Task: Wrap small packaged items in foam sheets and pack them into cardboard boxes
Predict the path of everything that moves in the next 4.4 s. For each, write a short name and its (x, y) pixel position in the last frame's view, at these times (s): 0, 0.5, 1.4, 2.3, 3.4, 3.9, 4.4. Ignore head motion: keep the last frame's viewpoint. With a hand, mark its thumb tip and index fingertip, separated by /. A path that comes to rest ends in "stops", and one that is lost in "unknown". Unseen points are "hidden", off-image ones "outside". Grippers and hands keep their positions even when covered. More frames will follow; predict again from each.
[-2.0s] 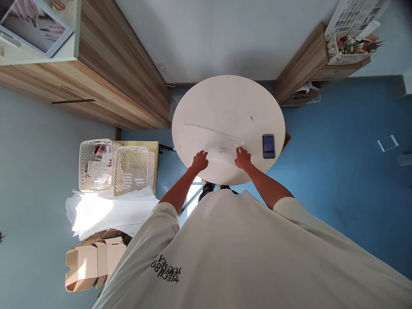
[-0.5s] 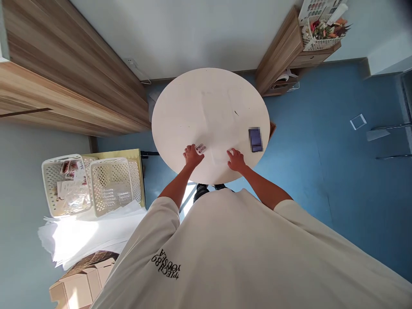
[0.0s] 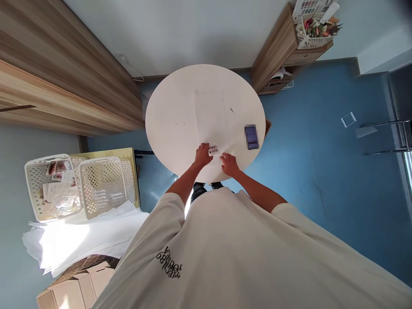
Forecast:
white foam sheet: (210, 123) (211, 122) (211, 120) (208, 124) (203, 128) (203, 129) (206, 132)
left hand: (211, 157)/(210, 144) (214, 156)/(213, 144) (213, 158)/(219, 152) (211, 157)/(213, 149) (201, 153)/(200, 145) (207, 157)/(208, 144) (205, 162)/(208, 149)
right hand: (224, 166)/(219, 158) (225, 163)/(223, 162) (222, 143)/(220, 144) (222, 154)/(217, 150) (212, 148)/(212, 144) (212, 154)/(212, 144) (214, 161)/(211, 149)

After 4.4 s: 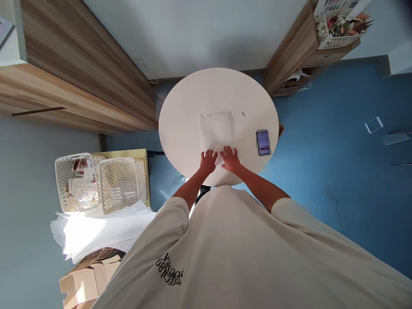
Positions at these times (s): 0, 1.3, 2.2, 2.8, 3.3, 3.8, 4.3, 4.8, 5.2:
left hand: (214, 166)/(218, 153) (215, 159)/(216, 146) (216, 158)/(220, 146) (213, 159)/(216, 149) (203, 156)/(203, 148) (205, 156)/(202, 153) (208, 157)/(206, 154) (212, 157)/(213, 153) (212, 155)/(215, 155)
right hand: (223, 165)/(221, 153) (225, 151)/(230, 147) (226, 155)/(229, 154) (219, 157)/(218, 152) (219, 157)/(214, 153) (217, 161)/(212, 153) (216, 165)/(210, 155) (221, 169)/(213, 158) (224, 170)/(215, 159)

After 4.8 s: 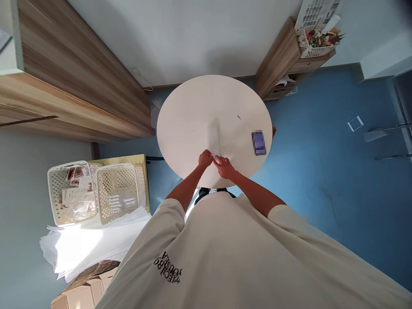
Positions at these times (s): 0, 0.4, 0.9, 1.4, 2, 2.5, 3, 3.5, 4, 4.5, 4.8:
white foam sheet: (214, 140) (214, 141) (213, 142) (214, 145) (215, 144) (214, 153) (215, 152) (214, 149) (213, 148) (211, 146) (198, 144)
left hand: (211, 159)/(211, 155) (211, 157)/(214, 157) (211, 161)/(214, 153) (210, 168)/(214, 156) (207, 166)/(214, 158) (209, 176)/(215, 165) (209, 174)/(215, 165) (210, 159)/(210, 156) (209, 165)/(211, 153) (204, 167)/(207, 155) (185, 171)/(187, 158)
right hand: (221, 170)/(212, 160) (223, 171)/(214, 161) (223, 166)/(215, 156) (221, 170)/(213, 160) (221, 169)/(214, 161) (222, 172)/(214, 169) (221, 171)/(214, 167) (217, 159)/(215, 155) (217, 155)/(218, 149) (213, 158)/(213, 150) (201, 156)/(200, 148)

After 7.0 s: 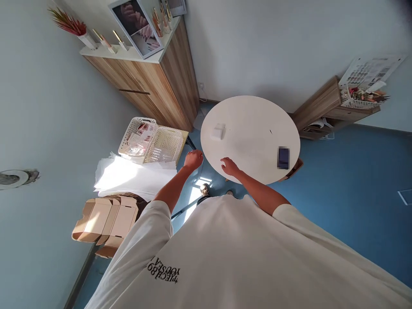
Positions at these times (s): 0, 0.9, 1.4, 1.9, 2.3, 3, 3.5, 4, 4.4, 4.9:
clear hinged plastic case: hidden hidden (177, 136) (220, 146) (238, 150) (241, 152) stops
left hand: (199, 156)/(202, 156) (170, 154)/(173, 155) (174, 139)/(177, 137) (216, 146)/(219, 144) (236, 149)/(237, 148) (238, 151)/(239, 150) (239, 151)/(239, 150) (239, 152)/(239, 150) (237, 156)/(236, 151) (236, 159)/(236, 154)
right hand: (223, 165)/(219, 161) (190, 156)/(186, 153) (194, 156)/(191, 153) (223, 151)/(223, 144) (242, 151)/(240, 148) (247, 151)/(243, 154) (248, 153)/(246, 157) (249, 155)/(242, 153) (249, 155)/(243, 154) (250, 151)/(246, 148)

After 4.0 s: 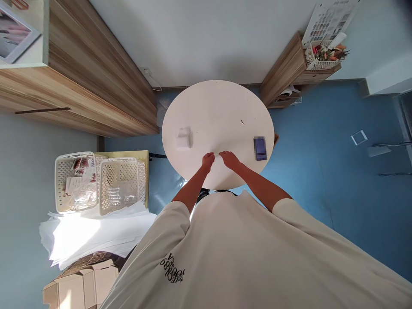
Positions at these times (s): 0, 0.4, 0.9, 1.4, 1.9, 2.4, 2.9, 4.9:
left hand: (214, 157)/(214, 153) (213, 161)/(212, 155) (213, 166)/(212, 158) (212, 167)/(213, 160) (211, 166)/(211, 159) (200, 163)/(203, 158) (161, 165)/(165, 159) (94, 163)/(95, 163)
right hand: (225, 158)/(218, 157) (226, 158)/(219, 157) (225, 152)/(221, 149) (227, 160)/(222, 157) (229, 159)/(224, 156) (219, 154)/(213, 153) (183, 159)/(177, 158) (133, 167)/(127, 167)

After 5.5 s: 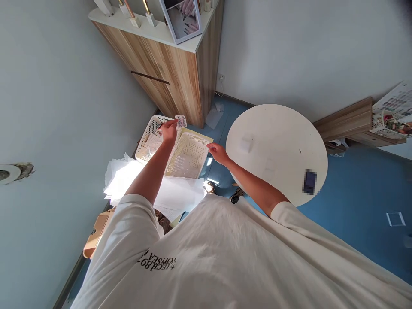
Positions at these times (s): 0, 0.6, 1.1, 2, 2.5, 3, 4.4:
card of press-on nails: (181, 121) (254, 147) (276, 165) (269, 174) (269, 174) (269, 175) (268, 169)
left hand: (176, 125)/(178, 121) (250, 147)/(251, 145) (268, 165)/(265, 163) (264, 177)/(262, 174) (264, 174)/(262, 171) (268, 168)/(267, 162) (260, 175)/(262, 166)
right hand: (210, 149)/(205, 147) (257, 154)/(258, 151) (281, 170)/(281, 166) (275, 175)/(271, 172) (276, 175)/(273, 171) (274, 171)/(274, 164) (271, 178)/(270, 170)

